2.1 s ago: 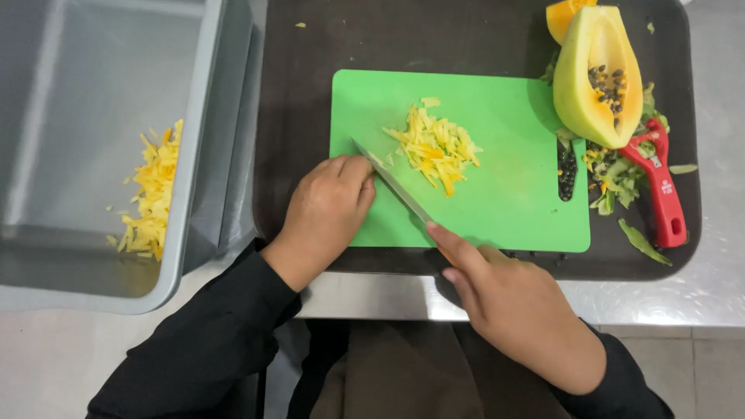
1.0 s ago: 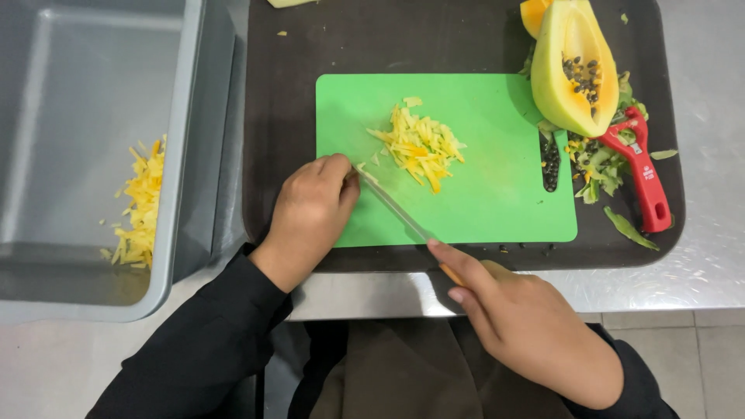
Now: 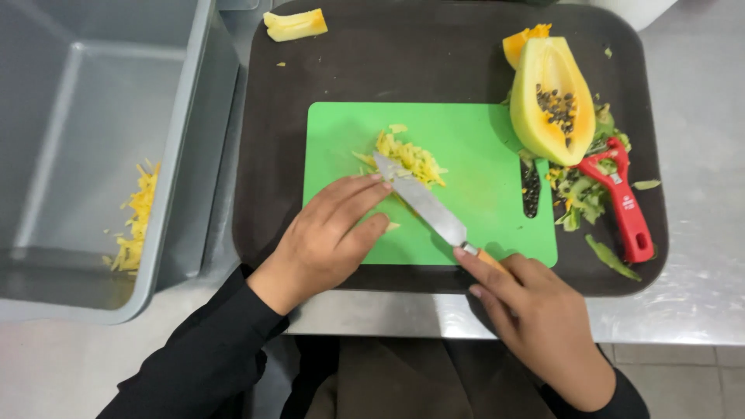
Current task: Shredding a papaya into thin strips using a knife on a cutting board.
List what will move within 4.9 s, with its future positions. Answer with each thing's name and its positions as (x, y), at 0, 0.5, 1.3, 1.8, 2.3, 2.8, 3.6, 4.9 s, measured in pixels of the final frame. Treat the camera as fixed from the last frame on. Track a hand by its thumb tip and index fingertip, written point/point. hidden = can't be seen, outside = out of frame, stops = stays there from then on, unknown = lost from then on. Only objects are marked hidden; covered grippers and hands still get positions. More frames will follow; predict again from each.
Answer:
knife with wooden handle: (449, 229) (448, 237) (443, 236) (447, 221) (425, 229) (408, 245) (402, 248) (397, 233)
small thin papaya piece: (389, 227) hidden hidden (360, 174) (358, 189) (357, 190) hidden (355, 191)
left hand: (387, 222)/(381, 218) (407, 202)/(413, 199) (402, 199)/(405, 210) (349, 183)/(354, 169) (356, 195)/(349, 201) (351, 196)/(346, 204) (345, 194)/(340, 204) (352, 196)/(342, 202)
right hand: (480, 290)/(463, 251) (480, 291)/(460, 258) (472, 288)/(455, 254) (479, 280)/(465, 236) (456, 284)/(445, 233) (446, 310)/(425, 260) (432, 314)/(415, 260) (426, 294)/(406, 244)

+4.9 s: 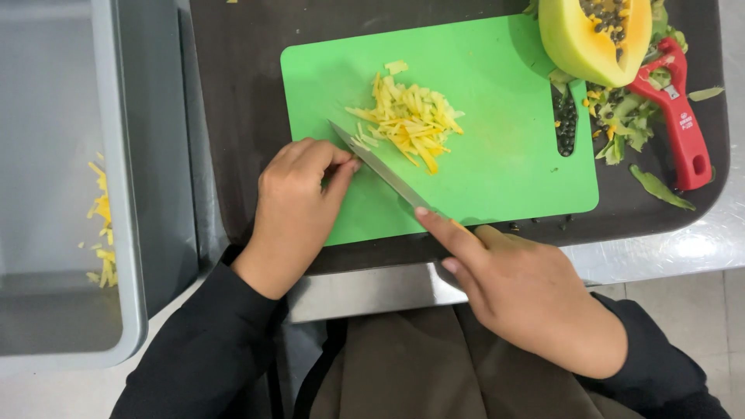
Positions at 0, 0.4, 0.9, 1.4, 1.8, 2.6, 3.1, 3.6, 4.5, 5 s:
knife with wooden handle: (412, 199) (418, 215) (423, 209) (410, 205) (423, 213) (421, 212) (414, 215) (448, 213) (453, 212) (454, 208)
small thin papaya piece: (355, 157) (355, 157) (355, 157) hidden hidden (351, 159) (350, 159) (350, 159) (351, 159) (370, 161)
left hand: (352, 163)/(342, 172) (340, 161)/(339, 173) (346, 165)/(344, 173) (342, 165)/(342, 178) (344, 163)/(340, 177) (340, 165)/(336, 182) (337, 162)/(334, 183) (344, 161)/(334, 178) (335, 168)/(348, 159) (343, 164)/(362, 162)
right hand: (453, 263)/(424, 211) (464, 285)/(436, 230) (467, 274)/(437, 219) (449, 268)/(421, 218) (469, 281)/(440, 223) (464, 276)/(436, 221) (456, 279)/(428, 223) (500, 282)/(472, 217) (507, 271)/(475, 216) (507, 268)/(477, 212)

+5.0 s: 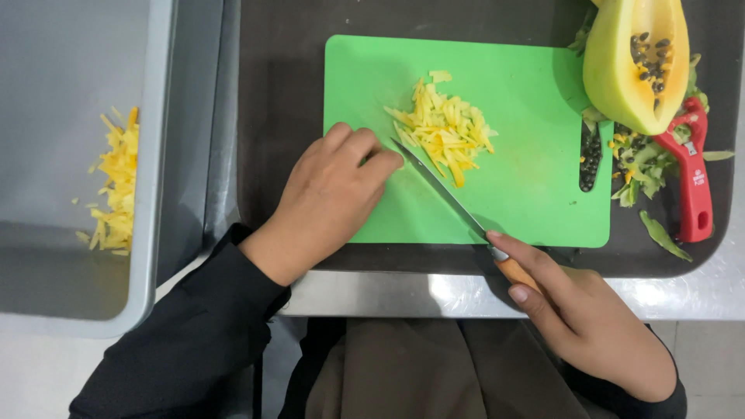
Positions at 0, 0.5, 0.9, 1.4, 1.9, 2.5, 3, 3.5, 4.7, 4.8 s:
knife with wooden handle: (473, 223) (478, 224) (476, 228) (445, 209) (483, 221) (454, 210) (464, 220) (448, 207) (549, 187) (536, 191)
left hand: (371, 162)/(391, 164) (360, 151)/(386, 167) (372, 147)/(382, 169) (373, 152)/(382, 170) (354, 151)/(377, 169) (349, 163)/(371, 179) (345, 163)/(366, 184) (359, 156)/(369, 179) (422, 114)/(426, 95) (438, 85)/(433, 79)
right hand: (517, 291)/(494, 231) (523, 293)/(499, 233) (529, 302)/(502, 241) (491, 275)/(465, 215) (527, 297)/(506, 232) (495, 272)/(468, 210) (514, 293)/(490, 224) (486, 266)/(463, 204) (587, 267)/(574, 198) (571, 268)/(563, 201)

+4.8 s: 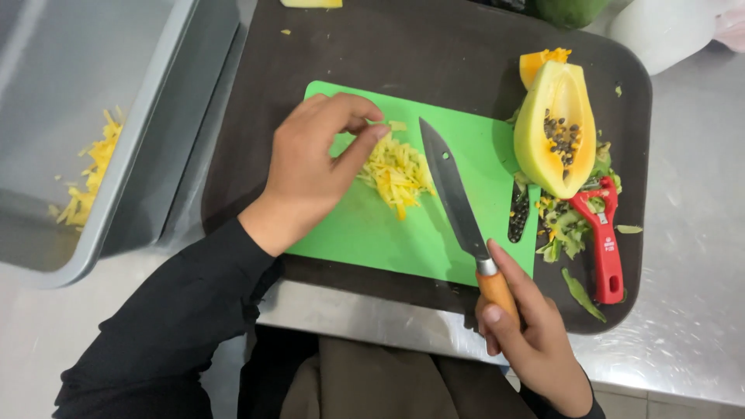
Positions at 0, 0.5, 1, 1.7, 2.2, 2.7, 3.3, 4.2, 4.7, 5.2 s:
knife with wooden handle: (469, 234) (454, 225) (448, 228) (448, 225) (444, 219) (449, 221) (452, 223) (443, 221) stops
pale yellow papaya slice: (312, 3) (312, 3) (312, 3) (312, 3) (312, 3) (312, 3) (312, 3) outside (317, 2) outside
left hand: (382, 127)/(379, 123) (430, 243)/(434, 169) (446, 245)/(428, 169) (372, 132)/(373, 116) (356, 135)/(371, 110) (341, 116)/(354, 109) (314, 57)/(345, 96) (296, 4)/outside (290, 15)/(300, 1) (299, 13)/outside
right hand: (491, 307)/(492, 247) (476, 283)/(471, 249) (473, 281)/(466, 250) (474, 280)/(470, 248) (469, 279)/(468, 242) (471, 281)/(473, 242) (477, 285)/(476, 248) (472, 281)/(470, 241) stops

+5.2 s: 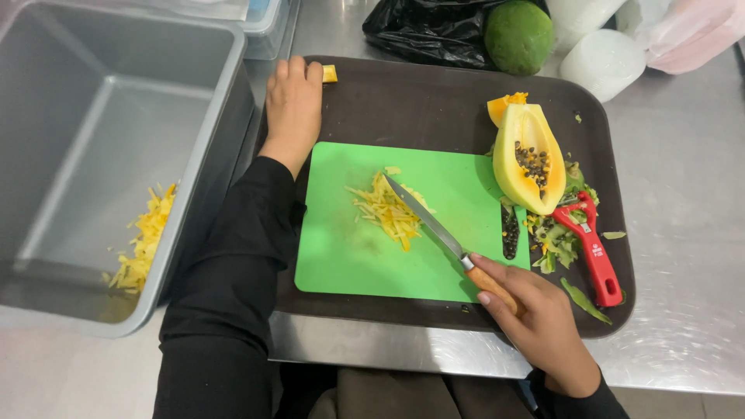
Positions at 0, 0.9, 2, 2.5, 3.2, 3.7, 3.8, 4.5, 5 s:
knife with wooden handle: (449, 242) (451, 240) (451, 239) (450, 238) (449, 240) (435, 261) (412, 277) (434, 256) (468, 241)
pale yellow papaya slice: (327, 76) (295, 48) (298, 46) (291, 48) (315, 51) (297, 187) (286, 185) (339, 233) (338, 226)
curved papaya slice with orange tip: (328, 70) (323, 62) (317, 62) (316, 63) (316, 82) stops
left hand: (305, 89)/(313, 74) (297, 82)/(308, 64) (310, 76)/(302, 65) (307, 78)/(306, 70) (297, 58)/(285, 24) (279, 184)/(288, 176) (269, 187)/(273, 176) (306, 233)/(334, 230) (345, 233)/(342, 221)
right hand: (482, 295)/(475, 260) (483, 293)/(476, 259) (484, 293)/(478, 258) (483, 294)/(477, 258) (481, 296)/(476, 258) (468, 313)/(460, 276) (451, 329)/(438, 287) (455, 319)/(457, 261) (457, 294)/(474, 282)

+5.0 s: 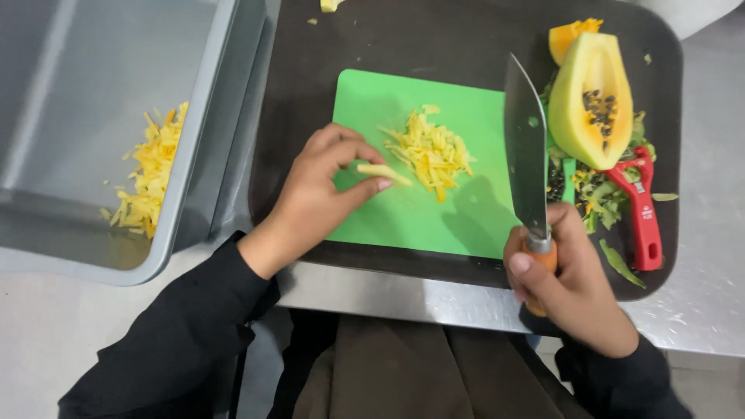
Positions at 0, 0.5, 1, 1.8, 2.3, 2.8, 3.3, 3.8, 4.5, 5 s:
knife with wooden handle: (532, 198) (515, 105) (468, 130) (450, 150) (448, 147) (457, 137) (452, 141) (449, 127) (455, 124) (471, 127)
pale yellow papaya slice: (383, 172) (444, 5) (453, 68) (456, 94) (454, 100) (444, 98) (435, 92) (437, 93) (452, 92) (460, 90)
left hand: (386, 180)/(383, 166) outside (430, 16)/(471, 1) (431, 20)/(457, 45) (438, 37)/(453, 59) (405, 2)/(440, 80) outside/(428, 72) (392, 12)/(431, 81) (406, 13)/(445, 89) (411, 23)/(462, 92)
right hand: (515, 255)/(533, 242) (543, 131)/(510, 86) (494, 181)/(494, 114) (485, 188)/(468, 132) (485, 187)/(468, 130) (494, 190)/(460, 135) (479, 183)/(450, 128) (476, 171)/(455, 125) (486, 174)/(465, 133) (498, 177)/(474, 135)

